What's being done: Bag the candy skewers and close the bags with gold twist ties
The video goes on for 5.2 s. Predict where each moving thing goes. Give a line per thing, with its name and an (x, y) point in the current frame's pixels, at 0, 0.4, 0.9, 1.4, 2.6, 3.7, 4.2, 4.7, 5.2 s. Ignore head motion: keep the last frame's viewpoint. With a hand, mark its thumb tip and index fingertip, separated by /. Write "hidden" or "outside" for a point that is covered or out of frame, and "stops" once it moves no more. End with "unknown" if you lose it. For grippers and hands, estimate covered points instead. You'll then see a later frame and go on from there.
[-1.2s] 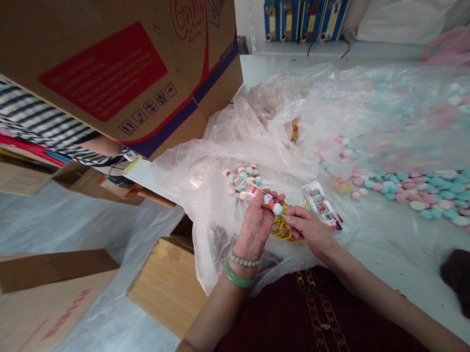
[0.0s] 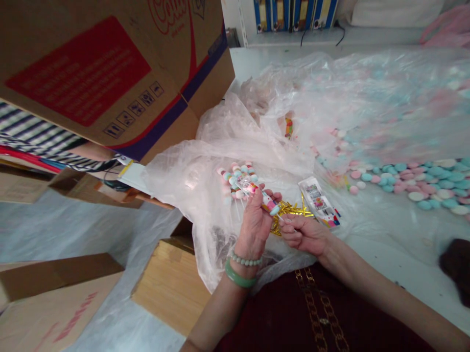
clear printed candy bag: (256, 193) (261, 191) (262, 199) (263, 197) (268, 200) (268, 200) (259, 197) (256, 196) (262, 196)
left hand: (259, 187)/(262, 187) (270, 191)/(274, 191) (264, 188)/(263, 193) (268, 188)/(268, 192) (273, 192)/(274, 198) (277, 195)/(279, 203) (261, 187)/(263, 190) (259, 187)/(261, 193) (260, 186)/(267, 193)
right hand: (282, 224)/(287, 224) (283, 215)/(287, 217) (281, 218)/(287, 226) (284, 212)/(288, 222) (287, 215)/(292, 221) (285, 207)/(289, 217) (284, 218)/(284, 225) (281, 217)/(282, 217) (274, 212)/(277, 214)

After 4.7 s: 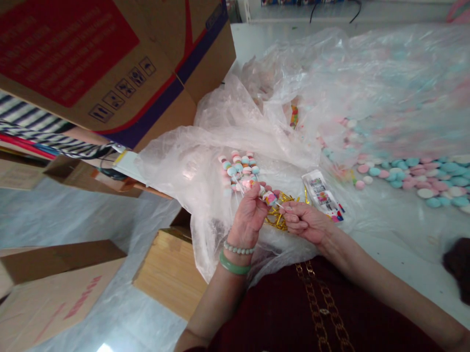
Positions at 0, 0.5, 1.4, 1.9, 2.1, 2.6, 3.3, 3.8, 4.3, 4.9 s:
pastel marshmallow candy skewer: (261, 192) (265, 189) (269, 182) (267, 183) (269, 188) (265, 185) (260, 188) (261, 194) (248, 200) (285, 196)
clear printed candy bag: (257, 189) (264, 188) (269, 182) (267, 183) (269, 188) (267, 187) (260, 188) (261, 194) (248, 200) (285, 196)
left hand: (261, 179)/(262, 186) (263, 178)/(269, 186) (268, 193)/(263, 191) (271, 200)/(273, 200) (278, 205)/(280, 209) (278, 203)/(279, 208) (284, 195)/(288, 200) (282, 203)/(291, 206) (275, 198)/(280, 200) (287, 216)/(289, 233)
right hand: (283, 211)/(285, 211) (276, 206)/(279, 208) (283, 202)/(286, 207) (282, 203)/(285, 210) (281, 203)/(283, 210) (290, 207)/(286, 198) (288, 214)/(281, 215) (280, 217)/(286, 222) (271, 209)/(270, 216) (277, 207)/(279, 201)

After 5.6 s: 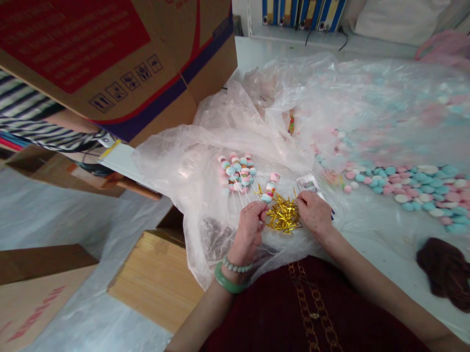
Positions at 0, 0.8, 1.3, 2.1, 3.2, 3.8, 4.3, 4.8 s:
pastel marshmallow candy skewer: (269, 189) (287, 190) (294, 219) (264, 227) hidden hidden hidden hidden
clear printed candy bag: (269, 189) (287, 190) (293, 220) (264, 225) hidden hidden hidden hidden
gold twist tie: hidden hidden (274, 226) (276, 203) hidden hidden hidden hidden
clear printed candy bag: hidden hidden hidden hidden hidden (326, 190) (274, 210) (257, 207)
left hand: (267, 204)/(267, 211) (283, 203)/(280, 216) (282, 224)/(279, 232) (261, 195)/(284, 218) unknown
right hand: (300, 198)/(297, 203) (285, 206)/(286, 211) (280, 230)/(281, 229) (273, 212)/(278, 217) (315, 196)/(319, 193) (325, 190)/(325, 182) (279, 205)/(283, 210) (264, 207)/(267, 209)

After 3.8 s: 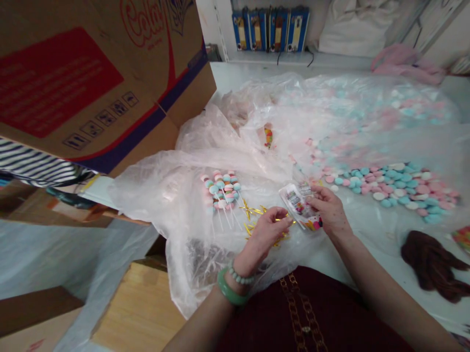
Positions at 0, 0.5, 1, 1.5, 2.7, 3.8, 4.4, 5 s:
clear printed candy bag: (307, 198) (256, 226) (241, 225) (239, 223) (227, 225) (214, 206) (226, 205) (218, 208)
pastel marshmallow candy skewer: hidden hidden hidden hidden (253, 186) (259, 208) (256, 213) (253, 214)
left hand: (292, 220)/(290, 217) (253, 211)/(256, 213) (238, 214)/(237, 218) (227, 210)/(233, 210) (229, 221)/(231, 226) (213, 204)/(213, 204) (221, 199)/(221, 197) (230, 204)/(229, 204)
right hand: (304, 199)/(305, 191) (261, 221)/(266, 225) (247, 224)/(252, 226) (253, 223)/(254, 230) (264, 193)/(265, 197) (280, 220)/(286, 228) (279, 224)/(281, 232) (271, 226)/(274, 231)

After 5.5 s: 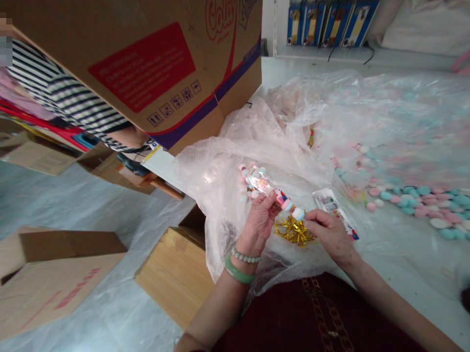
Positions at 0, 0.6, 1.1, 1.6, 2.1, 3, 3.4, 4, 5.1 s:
clear printed candy bag: (265, 187) (265, 185) (269, 189) (265, 186) (266, 187) (266, 188) (269, 185) (270, 178) (289, 176)
pastel marshmallow candy skewer: (288, 204) (283, 206) (285, 208) (286, 206) (288, 206) (287, 207) (291, 201) (291, 196) (299, 191)
left hand: (277, 192)/(276, 194) (275, 190)/(276, 185) (279, 191)/(281, 189) (274, 187)/(274, 188) (279, 189)/(279, 189) (279, 191)/(280, 192) (286, 188)/(286, 192) (284, 178)/(290, 182) (299, 181)/(307, 188)
right hand: (304, 223)/(304, 227) (299, 222)/(300, 230) (296, 229)/(301, 229) (302, 220)/(300, 227) (301, 225)/(303, 232) (297, 225)/(301, 232) (306, 219)/(304, 228) (302, 217)/(305, 225) (311, 212)/(311, 215)

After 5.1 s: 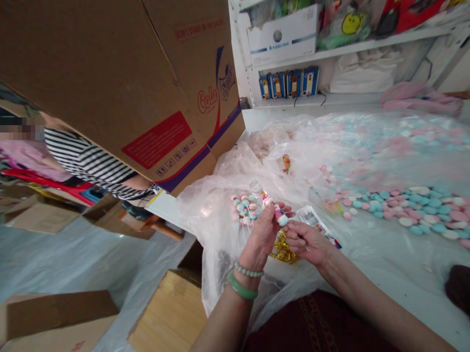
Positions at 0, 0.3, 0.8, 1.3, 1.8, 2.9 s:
pastel marshmallow candy skewer: (276, 211) (272, 210) (267, 208) (268, 202) (264, 207) hidden
left hand: (273, 203)/(283, 207) (269, 197)/(271, 198) (268, 198)/(270, 202) (286, 209)/(286, 211) (282, 209)/(287, 213) unknown
right hand: (287, 227)/(290, 231) (284, 226)/(288, 230) (284, 225)/(289, 233) (290, 221)/(282, 212) (285, 227)/(281, 223) (292, 219)/(288, 222)

